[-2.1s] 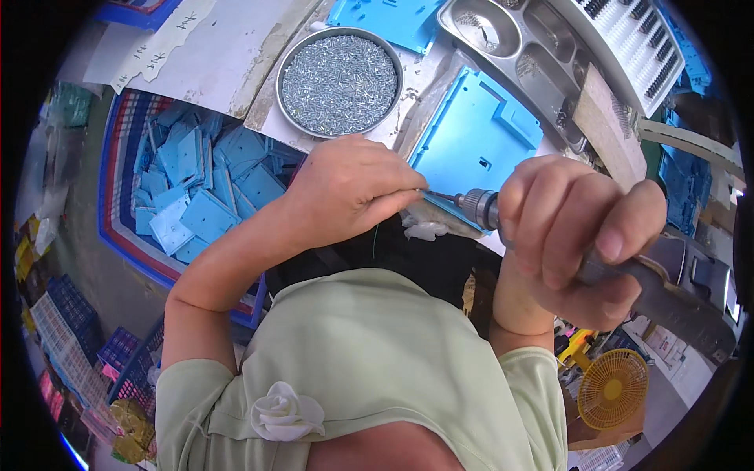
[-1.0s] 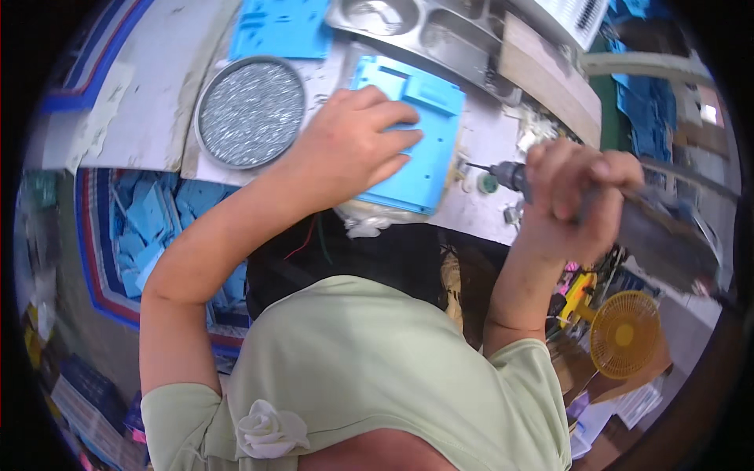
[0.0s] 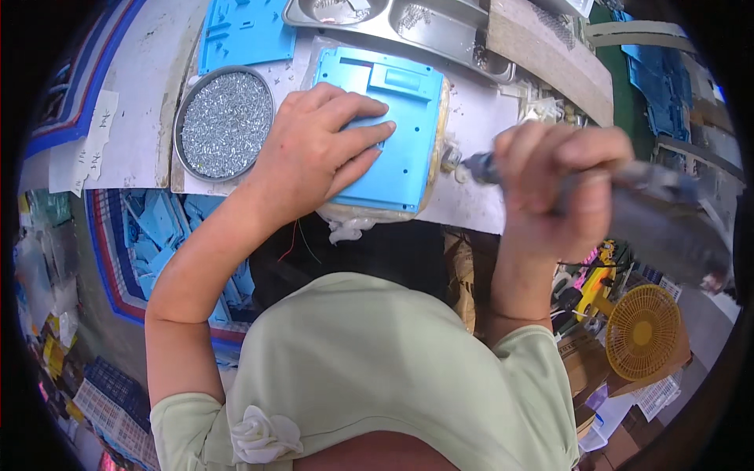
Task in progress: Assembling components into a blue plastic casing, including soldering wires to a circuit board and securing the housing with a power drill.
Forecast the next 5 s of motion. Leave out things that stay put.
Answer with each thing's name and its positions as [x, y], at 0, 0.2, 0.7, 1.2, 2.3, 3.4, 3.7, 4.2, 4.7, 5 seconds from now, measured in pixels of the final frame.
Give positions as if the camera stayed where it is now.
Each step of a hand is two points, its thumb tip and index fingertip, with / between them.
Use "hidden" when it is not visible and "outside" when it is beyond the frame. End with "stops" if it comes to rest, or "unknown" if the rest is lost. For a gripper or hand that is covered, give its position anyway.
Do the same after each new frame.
grey electric screwdriver: [624, 212] [609, 230] [658, 196] [628, 125] [682, 128] hidden hidden [637, 42] stops
closed blue plastic casing: [379, 132] [376, 133] [152, 227] [163, 252] hidden hidden hidden hidden hidden hidden
left hand: [365, 151]/[386, 129] [373, 130]/[390, 98] [137, 236]/[125, 245] [143, 266]/[130, 271] unknown
right hand: [570, 163]/[555, 146] [546, 198]/[544, 164] [659, 193]/[641, 156] [631, 113]/[597, 77] [637, 111]/[628, 92] [422, 127]/[440, 109] [430, 131]/[447, 124] [423, 244]/[433, 237] [372, 208]/[363, 182] [367, 204]/[363, 193]

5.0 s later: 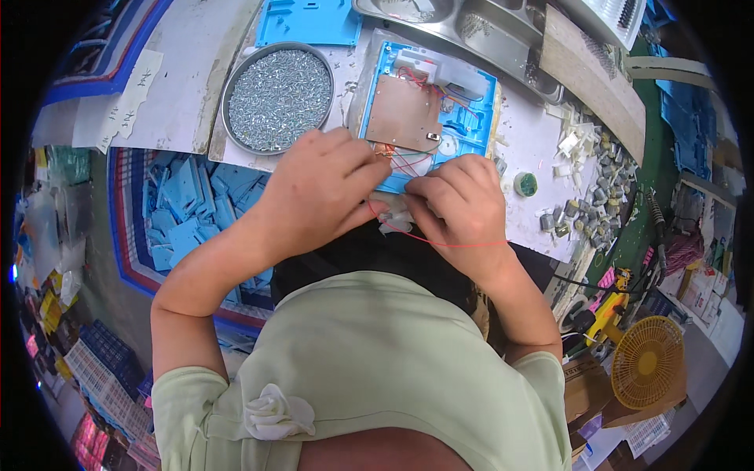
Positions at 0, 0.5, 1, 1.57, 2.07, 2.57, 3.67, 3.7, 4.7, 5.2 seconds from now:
open blue casing with circuit board: [429, 120] [432, 124] [428, 121] [425, 124] [420, 136] [424, 133] [421, 125] [418, 125] [441, 118] [441, 118]
white plastic plunger piece: hidden hidden hidden hidden hidden hidden hidden hidden [560, 189] [508, 179]
small metal spring: hidden hidden hidden hidden hidden hidden hidden hidden [505, 26] [454, 167]
left hand: [370, 206]/[388, 171] [362, 191]/[395, 169] [337, 191]/[322, 195] [357, 204]/[363, 189] [348, 213]/[356, 198] [349, 206]/[356, 189] [346, 202]/[359, 184] [342, 205]/[355, 186] [497, 27]/[501, 21] [437, 176]/[446, 152]
right hand: [413, 201]/[413, 188] [393, 235]/[391, 221] [369, 199]/[372, 175] [419, 196]/[424, 167] [626, 7]/[625, 2] [627, 32]/[630, 28] [500, 184]/[504, 167] [521, 183]/[525, 165] [550, 202]/[572, 182] [492, 195]/[514, 163]

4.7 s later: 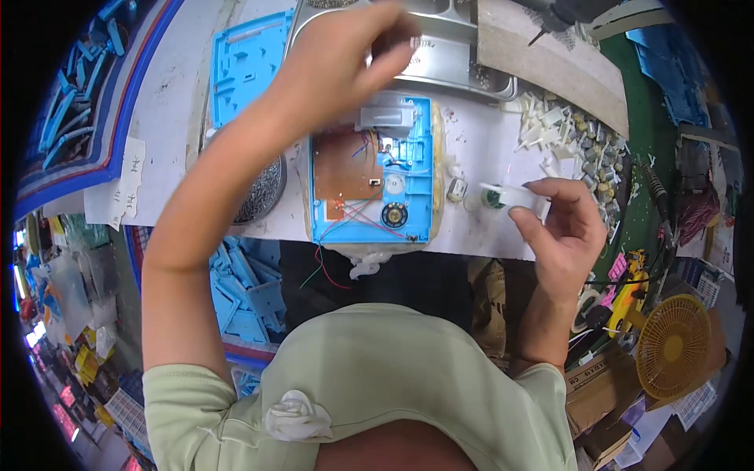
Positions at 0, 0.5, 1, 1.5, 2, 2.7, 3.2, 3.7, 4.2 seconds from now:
white plastic plunger piece: [518, 199] [437, 213] [431, 219] [435, 211] [439, 236] [482, 227] [512, 217] [476, 260] [486, 215]
small metal spring: [415, 44] [386, 213] [394, 217] [401, 215] [411, 228] hidden hidden hidden hidden
left hand: [406, 48]/[410, 39] [372, 226]/[378, 200] [386, 229]/[391, 204] [395, 217]/[378, 224] [409, 202]/[419, 241] [423, 280]/[383, 297] [426, 134]/[430, 103] [424, 219]/[424, 218] [413, 175]/[407, 166]
right hand: [510, 216]/[531, 187] [432, 230]/[448, 192] [430, 228]/[441, 196] [418, 220]/[430, 205] [436, 246]/[442, 238] [468, 239]/[480, 230] [477, 225]/[496, 197] [475, 279]/[470, 236] [488, 232]/[485, 202]

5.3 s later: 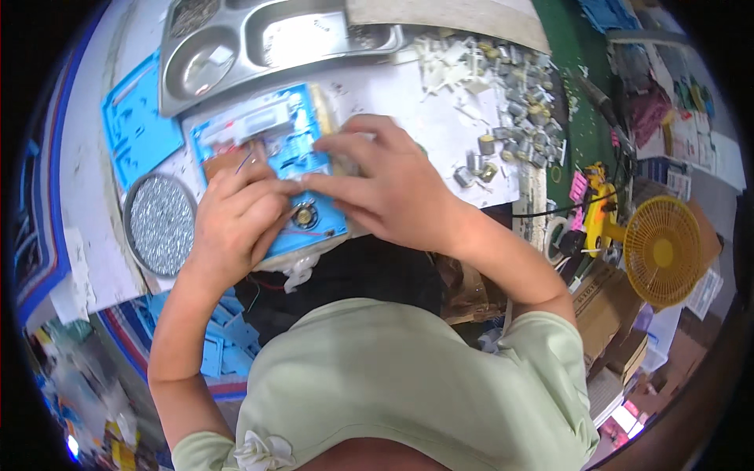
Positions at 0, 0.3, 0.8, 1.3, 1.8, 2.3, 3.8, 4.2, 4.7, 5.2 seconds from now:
white plastic plunger piece: [322, 182] [306, 182] stops
small silver motor: hidden [497, 130] [360, 146] [479, 97] [489, 120] [475, 117] [328, 220] [336, 244] [329, 226] [307, 145]
left hand: [286, 213]/[282, 207] [287, 215]/[285, 204] [336, 159]/[324, 159] outside outside outside [318, 246]/[295, 222] [315, 252]/[304, 246] [312, 247]/[293, 229] [260, 179]/[256, 163]
right hand: [357, 185]/[325, 166] [500, 136]/[498, 120] [374, 162]/[366, 123] [460, 120]/[483, 72] [470, 145]/[493, 98] [470, 140]/[476, 99] [339, 234]/[317, 201] [340, 250]/[332, 242] [348, 224]/[330, 219] [316, 155]/[314, 129]

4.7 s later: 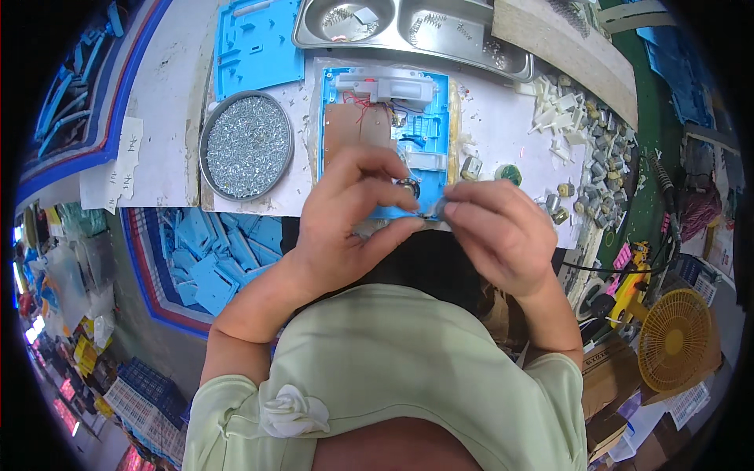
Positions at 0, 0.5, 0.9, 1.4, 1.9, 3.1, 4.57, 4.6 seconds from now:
small silver motor: [441, 208] [432, 131] [430, 127] hidden hidden [431, 129] stops
left hand: [409, 222]/[409, 197] [379, 142]/[387, 125] [382, 160]/[399, 143] [373, 145]/[366, 109] [385, 125]/[385, 112] [418, 122]/[425, 110] [409, 144]/[413, 131] [409, 144]/[412, 131]
right hand: [453, 214]/[451, 202] [435, 143]/[445, 120] [445, 138]/[446, 115] [405, 123]/[399, 109] [421, 122]/[422, 117] [490, 138]/[503, 114] [516, 234]/[528, 215] [515, 234]/[527, 214]

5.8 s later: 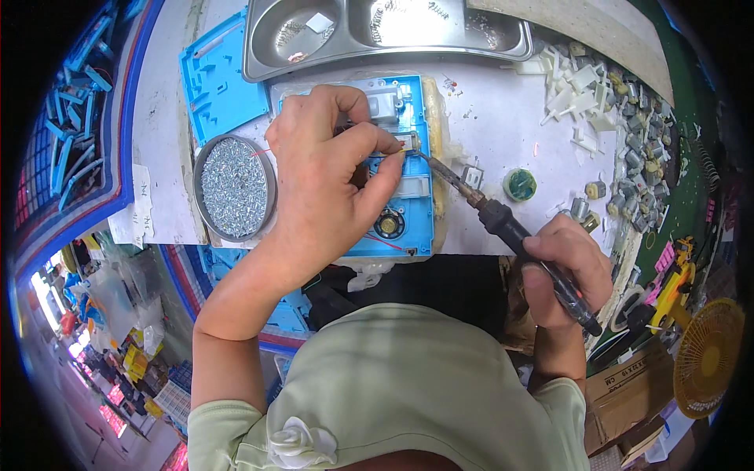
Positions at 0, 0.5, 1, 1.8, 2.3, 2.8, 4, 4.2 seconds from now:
black-handled soldering iron: [514, 235] [512, 234] [512, 234] [530, 230] [537, 217] [517, 218] [522, 219] [539, 214]
left hand: [386, 162]/[382, 148] [386, 162]/[383, 148] [388, 162]/[383, 150] [387, 163]/[384, 147] [380, 145]/[391, 131] [391, 150]/[395, 140] [390, 156]/[401, 136] [314, 142]/[306, 112]
right hand: [517, 260]/[527, 240] [514, 257]/[525, 238] [515, 256]/[526, 238] [537, 257]/[550, 234] [544, 244]/[556, 222] [523, 246]/[536, 222] [528, 244]/[540, 223] [549, 247]/[564, 220]

